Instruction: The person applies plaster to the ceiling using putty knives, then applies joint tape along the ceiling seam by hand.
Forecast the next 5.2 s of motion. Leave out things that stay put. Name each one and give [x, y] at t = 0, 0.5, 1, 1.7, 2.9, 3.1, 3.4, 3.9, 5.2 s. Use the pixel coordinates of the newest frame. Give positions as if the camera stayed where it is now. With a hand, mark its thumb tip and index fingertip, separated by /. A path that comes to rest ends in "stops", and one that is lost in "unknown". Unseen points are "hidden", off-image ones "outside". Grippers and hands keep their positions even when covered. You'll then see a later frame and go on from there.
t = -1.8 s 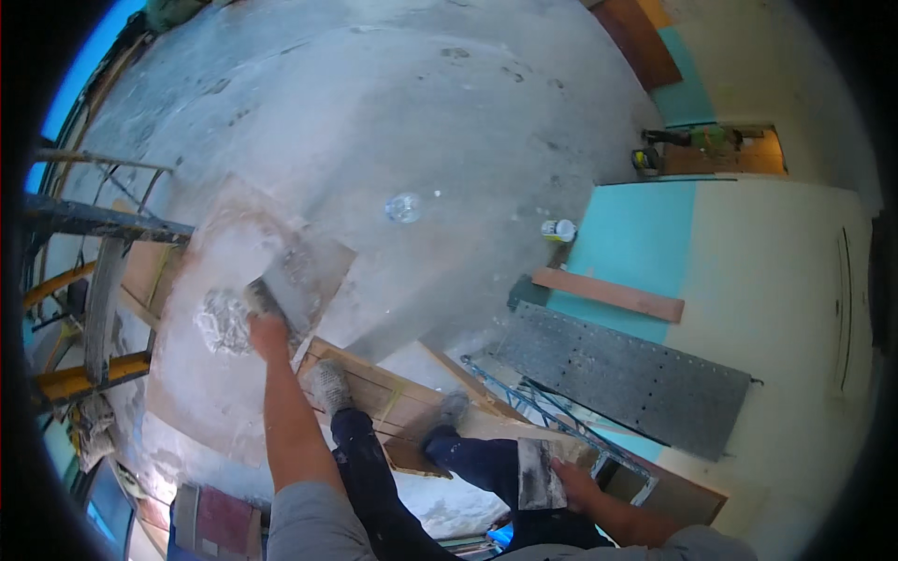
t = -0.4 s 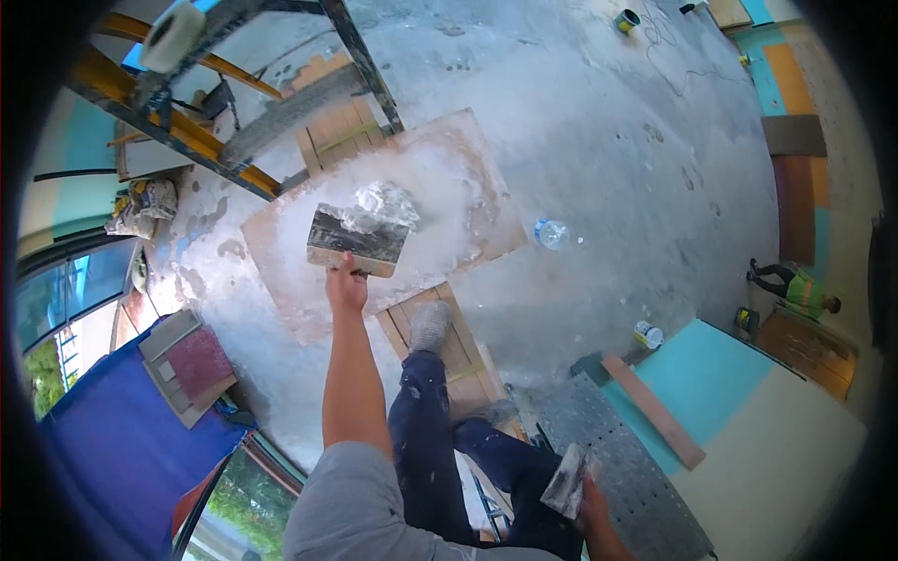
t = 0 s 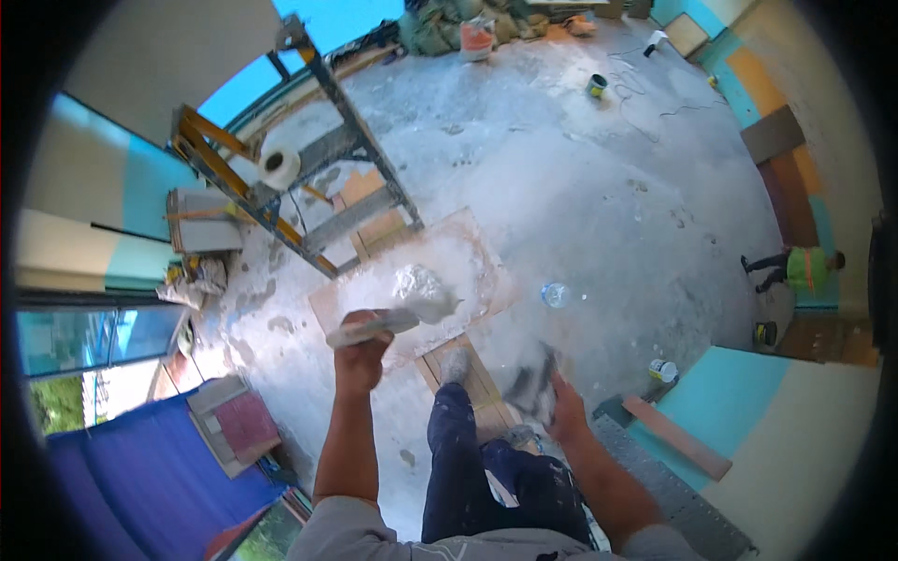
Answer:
wide putty knife with wooden grip: [373, 327] [665, 456] [707, 435] [710, 490] [754, 504] [787, 540] hidden hidden hidden
smaller putty knife with wooden grip: [535, 384] [719, 396] [794, 464] [755, 531] [759, 534] [775, 530] [760, 542] [749, 490] [746, 484]
left hand: [387, 336]/[375, 317] [617, 500]/[658, 486] [696, 435]/[724, 410] [747, 467]/[735, 447] [763, 509]/[774, 466] unknown
right hand: [561, 376]/[549, 374] [746, 402]/[723, 375] [802, 480]/[800, 452] [766, 533]/[765, 516] [760, 552]/[762, 528] [774, 547]/[777, 523] [764, 554]/[775, 524] [740, 503]/[751, 481] [749, 498]/[755, 475]

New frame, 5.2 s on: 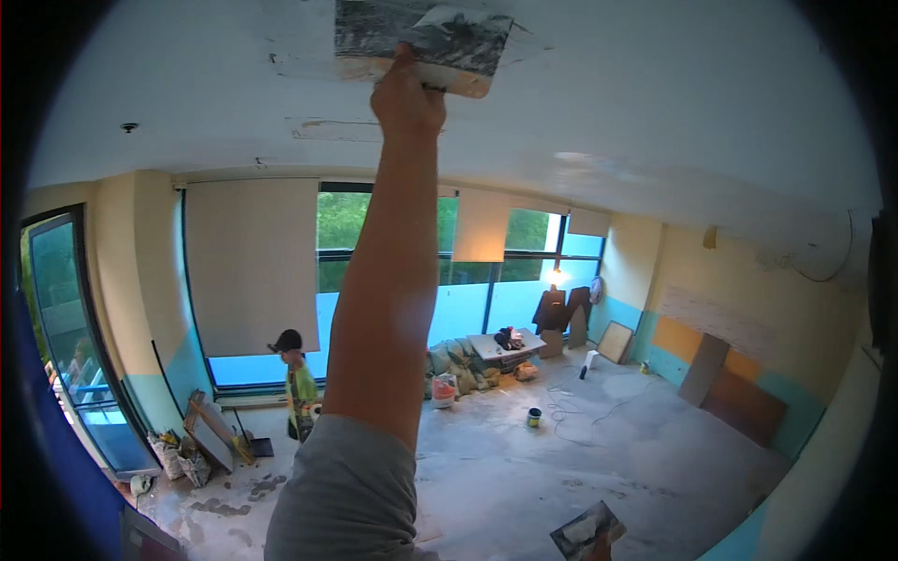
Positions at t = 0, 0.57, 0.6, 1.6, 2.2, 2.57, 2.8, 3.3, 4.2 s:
wide putty knife with wooden grip: [421, 45] [531, 67] [528, 63] [499, 27] outside outside [240, 26] [433, 29] [556, 77]
smaller putty knife with wooden grip: [588, 532] [606, 558] [608, 559] [589, 536] [535, 518] [531, 519] [530, 517] [559, 530] outside
left hand: [407, 52]/[403, 42] [509, 74]/[534, 62] [508, 71]/[529, 55] [473, 11]/[480, 2] outside unknown
right hand: [601, 538]/[601, 528] outside outside [582, 551]/[593, 538] [546, 520]/[540, 513] [546, 522]/[538, 516] [551, 519]/[540, 514] [575, 538]/[570, 532] outside

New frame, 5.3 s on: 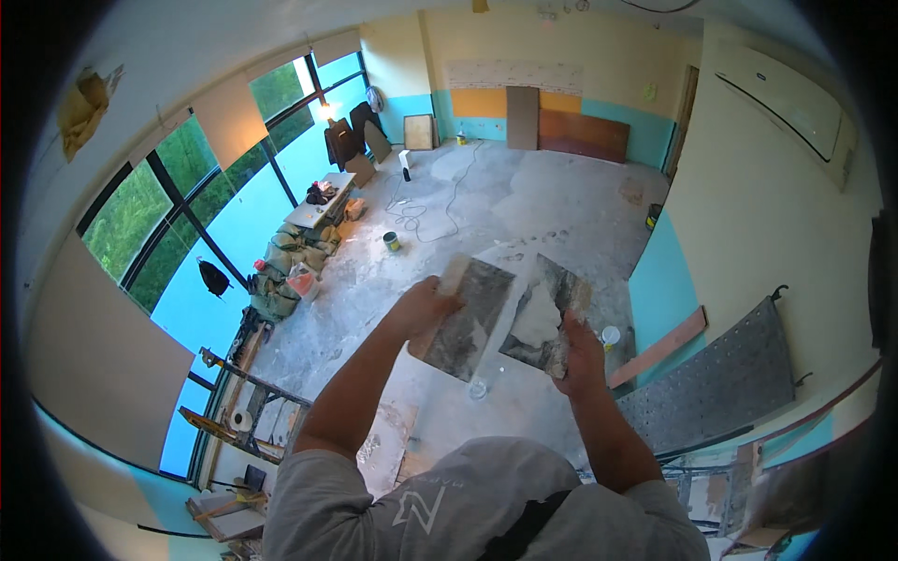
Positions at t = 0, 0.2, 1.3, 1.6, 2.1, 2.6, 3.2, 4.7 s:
wide putty knife with wooden grip: [463, 317] [455, 297] hidden hidden hidden [395, 265] [339, 408] [301, 329]
smaller putty knife with wooden grip: [544, 317] [557, 305] [590, 328] [585, 331] [559, 328] [493, 338] [389, 370] [382, 321]
left hand: [457, 299]/[444, 288] [448, 289]/[433, 274] unknown
right hand: [571, 313]/[556, 301] [576, 307]/[573, 292] [599, 337]/[604, 330] [597, 337]/[595, 333] [579, 338]/[572, 328] [507, 352]/[498, 324] [403, 361]/[388, 361] [394, 326]/[395, 306]

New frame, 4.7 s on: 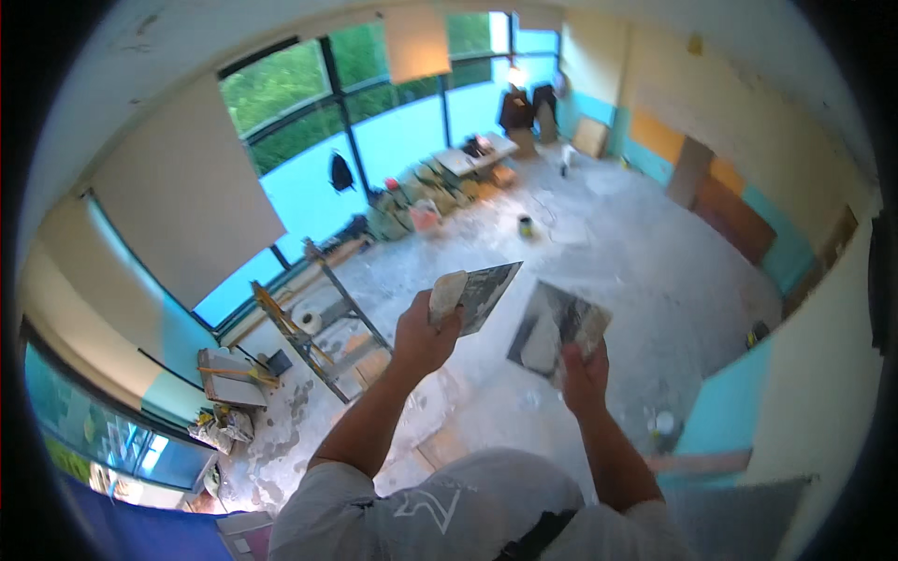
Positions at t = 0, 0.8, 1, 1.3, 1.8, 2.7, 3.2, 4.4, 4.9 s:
wide putty knife with wooden grip: [474, 296] hidden hidden hidden hidden [363, 294] [419, 342] [407, 376] [372, 345]
smaller putty knife with wooden grip: [558, 332] [546, 350] [526, 339] [507, 330] [492, 328] [471, 307] [502, 285] [449, 356] [476, 335]
right hand: [571, 345]/[577, 324] [548, 373]/[559, 347] [534, 356]/[534, 336] [517, 337]/[515, 322] [501, 341]/[504, 320] [495, 298]/[480, 295] [527, 277]/[523, 271] [465, 337]/[451, 338] [497, 323]/[484, 323]

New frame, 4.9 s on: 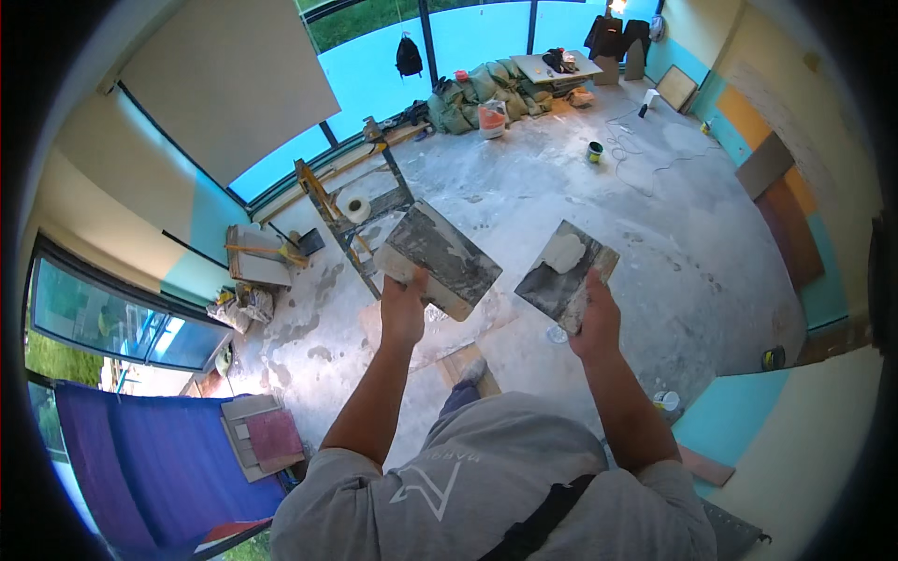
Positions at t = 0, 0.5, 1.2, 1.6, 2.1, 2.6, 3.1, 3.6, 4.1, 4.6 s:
wide putty knife with wooden grip: [438, 261] [561, 356] [452, 289] [433, 230] [438, 228] [463, 288] [435, 242] [396, 210] [447, 232] [528, 327]
smaller putty knife with wooden grip: [567, 276] [593, 296] [562, 289] [499, 278] [500, 269] [517, 328] [490, 287] [445, 260] [395, 247] [360, 231]
roll of white joint tape: [358, 209] [358, 209] [358, 209] [358, 209] [358, 209] [354, 211] [412, 312] [445, 294] [412, 275] [384, 242]
left hand: [422, 272]/[413, 257] [514, 359]/[522, 343] [434, 299]/[423, 289] [443, 272]/[444, 264] [390, 256]/[379, 242] [363, 220]/[359, 210] [416, 300]/[420, 305] [437, 273]/[449, 283] [402, 261]/[404, 267] [363, 230]/[374, 233]
right hand: [597, 271]/[578, 263] [616, 298]/[602, 287] [593, 285]/[571, 277] [520, 257]/[497, 256] [516, 246]/[499, 245] [529, 303]/[520, 305] [502, 262]/[492, 266] [457, 236]/[442, 239] [485, 254]/[478, 258] [557, 346]/[556, 342]

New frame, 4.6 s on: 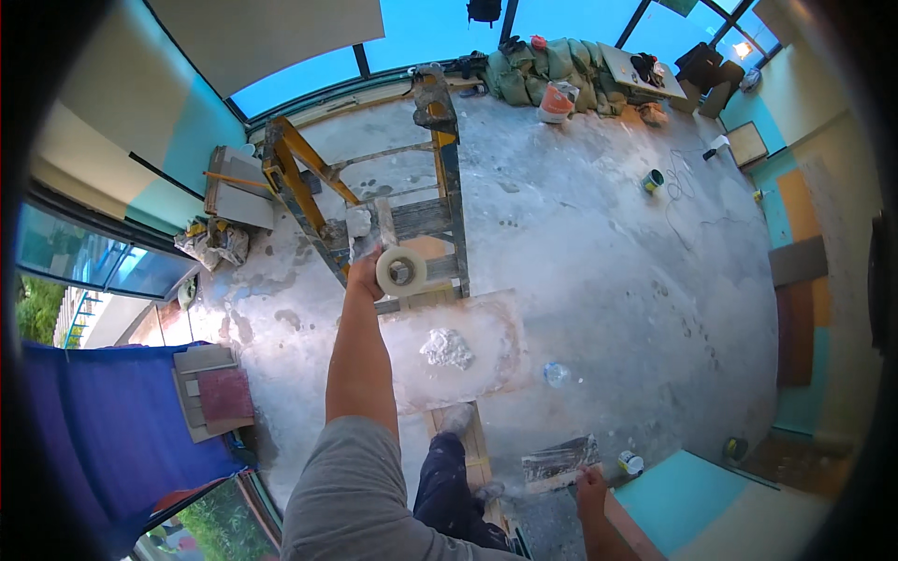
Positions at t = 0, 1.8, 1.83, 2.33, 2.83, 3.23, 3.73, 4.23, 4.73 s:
wide putty knife with wooden grip: [561, 464] [446, 102] [447, 101] [444, 110] stops
roll of white joint tape: [401, 272] [461, 165] [458, 172] [634, 500] outside outside outside outside outside
left hand: [374, 243]/[388, 250] [415, 123]/[433, 141] [416, 131]/[434, 150] [618, 451]/[620, 438] outside outside outside outside outside
right hand: [578, 476]/[578, 468] [592, 498]/[590, 495] [592, 498]/[588, 496] [646, 497]/[618, 465] outside/[702, 558] outside outside outside outside

